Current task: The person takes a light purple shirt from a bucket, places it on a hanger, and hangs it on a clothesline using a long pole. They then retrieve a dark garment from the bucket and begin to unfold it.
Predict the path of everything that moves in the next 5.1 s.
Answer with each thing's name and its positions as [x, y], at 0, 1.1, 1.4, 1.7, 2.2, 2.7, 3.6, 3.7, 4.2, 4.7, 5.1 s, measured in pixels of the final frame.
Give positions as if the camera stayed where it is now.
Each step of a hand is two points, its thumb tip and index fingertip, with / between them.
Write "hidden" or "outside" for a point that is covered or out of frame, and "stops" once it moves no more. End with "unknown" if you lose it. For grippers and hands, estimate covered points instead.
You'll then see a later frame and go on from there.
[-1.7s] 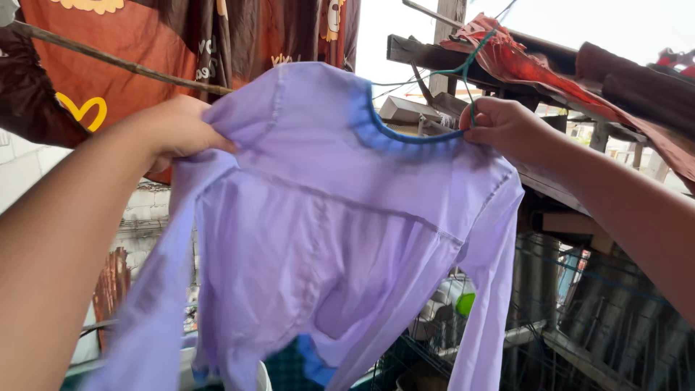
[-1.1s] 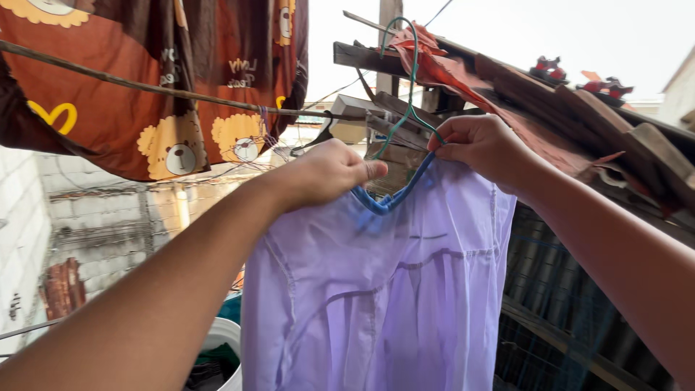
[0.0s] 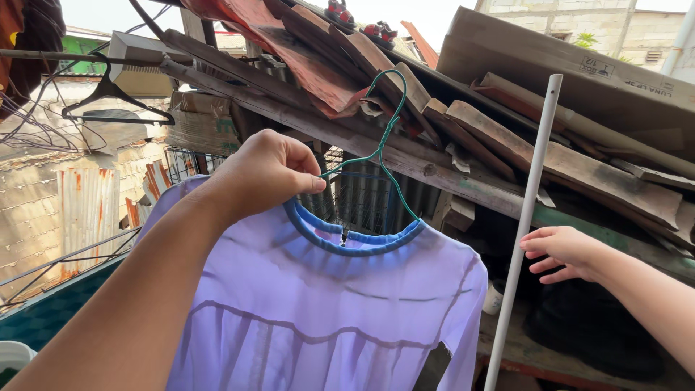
light purple shirt with blue trim: [315, 331] [378, 259] [400, 202] [476, 173] [578, 87] outside hidden hidden outside hidden outside
green wire hanger: [378, 155] [406, 75] outside outside outside outside hidden hidden hidden hidden hidden
long white pole: [523, 234] [494, 195] [475, 167] [489, 132] [550, 109] [565, 90] outside outside outside outside outside
left hand: [319, 188]/[314, 188] [363, 113]/[354, 114] [401, 8]/[387, 12] outside [555, 275]/[502, 222] [563, 204]/[543, 195] outside/[671, 230] outside outside outside outside
right hand: [524, 246]/[521, 245] [484, 274]/[477, 256] [471, 252]/[473, 238] [473, 204]/[477, 190] [532, 67]/[531, 62] [643, 99]/[621, 82] outside outside outside outside outside

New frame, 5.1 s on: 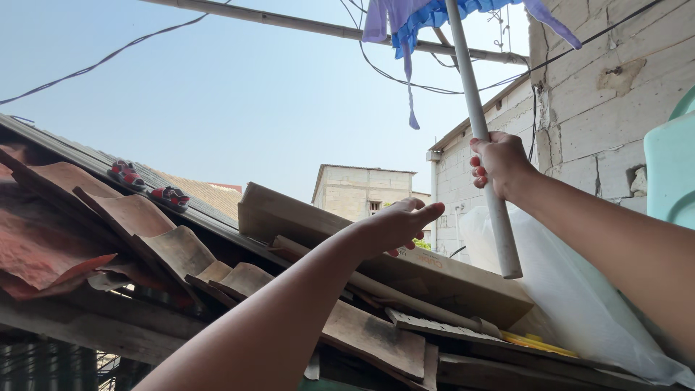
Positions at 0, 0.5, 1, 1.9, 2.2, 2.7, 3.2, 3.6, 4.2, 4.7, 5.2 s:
light purple shirt with blue trim: [440, 13] [403, 50] [406, 66] [427, 84] [426, 92] [426, 92] hidden hidden hidden hidden hidden
long white pole: [476, 114] [446, 107] [445, 107] [442, 139] [388, 202] [197, 260] outside outside outside outside outside
left hand: [442, 206]/[423, 216] [421, 207]/[403, 197] [395, 219]/[377, 207] [406, 237]/[392, 225] [384, 244]/[365, 228] [214, 276]/[202, 249] outside unknown
right hand: [473, 141]/[471, 144] [449, 149]/[448, 153] [447, 145]/[446, 148] [444, 185]/[448, 191] [378, 260]/[381, 264] [166, 361]/[170, 351] outside outside outside outside outside

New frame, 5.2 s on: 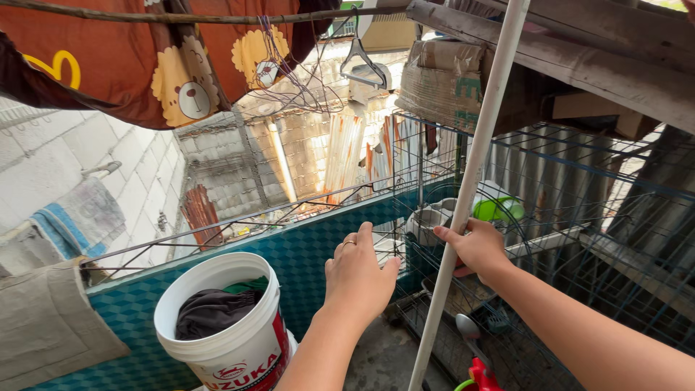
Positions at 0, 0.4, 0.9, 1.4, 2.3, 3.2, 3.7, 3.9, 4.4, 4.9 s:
long white pole: [467, 195] [502, 187] [487, 187] [497, 192] [487, 178] hidden hidden hidden hidden hidden
left hand: [394, 261]/[362, 224] [347, 256]/[318, 223] [345, 264]/[321, 229] [343, 266]/[319, 233] [357, 238]/[330, 208] [295, 92]/[283, 64] [319, 51]/[307, 20] [316, 50]/[304, 17] [303, 58]/[284, 24] [299, 59]/[281, 22]
right hand: [437, 230]/[450, 239] [466, 222]/[477, 236] [460, 223]/[465, 230] [471, 219]/[474, 231] [419, 203]/[423, 210] [378, 83]/[390, 67] [418, 52]/[405, 31] [411, 44]/[394, 29] [385, 18]/[367, 2] [401, 23]/[406, 18]

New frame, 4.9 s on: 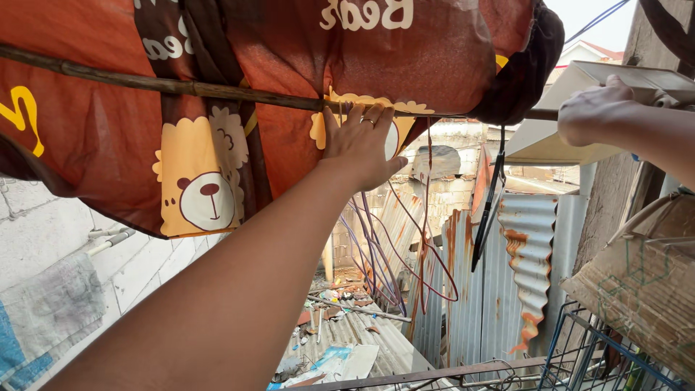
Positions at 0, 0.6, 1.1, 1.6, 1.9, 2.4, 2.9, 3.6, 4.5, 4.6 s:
left hand: [402, 165]/[384, 105] [403, 176]/[383, 124] [292, 263]/[261, 218] [133, 367]/[108, 333] outside/[62, 380] outside outside outside outside outside
right hand: [571, 129]/[575, 121] [517, 124]/[516, 131] [296, 249]/[302, 220] [181, 377]/[217, 324] outside/[194, 377] outside outside outside outside outside

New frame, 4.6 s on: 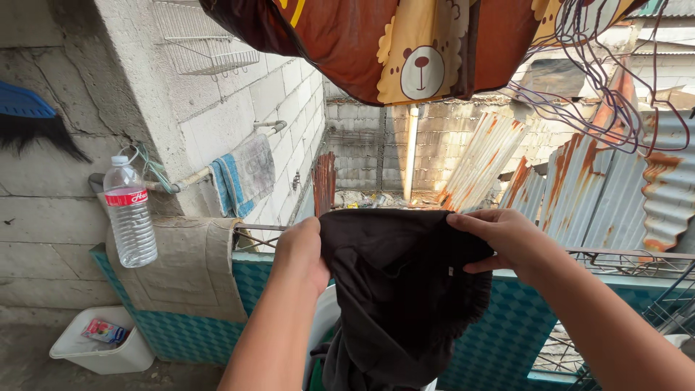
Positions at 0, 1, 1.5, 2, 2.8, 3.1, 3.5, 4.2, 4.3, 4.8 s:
dark garment with elastic waistband: [402, 295] [371, 214] [433, 164] [383, 262] [327, 286] [325, 254] [373, 289] [408, 217] [406, 237] [368, 226]
left hand: [320, 226]/[329, 222] [281, 142]/[293, 108] [433, 230]/[404, 202] [376, 160]/[364, 144] [353, 153]/[348, 146] [388, 121]/[408, 123] [408, 177]/[403, 165] [425, 191]/[448, 213] [444, 218]/[447, 229] [392, 197]/[401, 200]
right hand: [454, 220]/[452, 226] [423, 142]/[411, 151] [497, 53]/[471, 60] [456, 253]/[459, 198] [361, 227]/[392, 161] [378, 202]/[360, 182] [339, 232]/[345, 213] [412, 132]/[404, 142] [391, 165]/[390, 161] [388, 212]/[397, 171]

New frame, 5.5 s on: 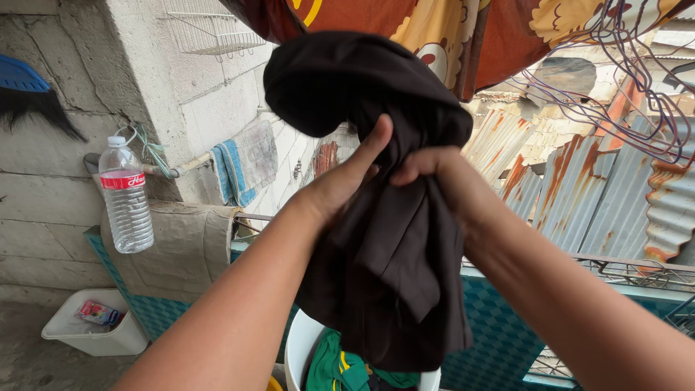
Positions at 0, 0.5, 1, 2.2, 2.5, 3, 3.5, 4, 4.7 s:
dark garment with elastic waistband: [386, 195] [407, 230] [377, 195] [373, 194] [367, 248] [412, 274] [376, 272] [375, 266] [360, 262]
left hand: [388, 126]/[415, 149] [439, 229]/[444, 231] [406, 180]/[413, 188] [383, 158]/[387, 181] [370, 200]/[400, 225] [437, 238]/[416, 231] [344, 191]/[349, 212] [408, 127]/[385, 155] [296, 187]/[257, 178]
right hand: [408, 175]/[392, 177] [381, 198]/[386, 189] [414, 208]/[391, 193] [395, 218]/[408, 205] [406, 220]/[411, 185] [397, 185]/[421, 213] [441, 210]/[457, 214] [371, 271]/[356, 272] [441, 142]/[431, 155]

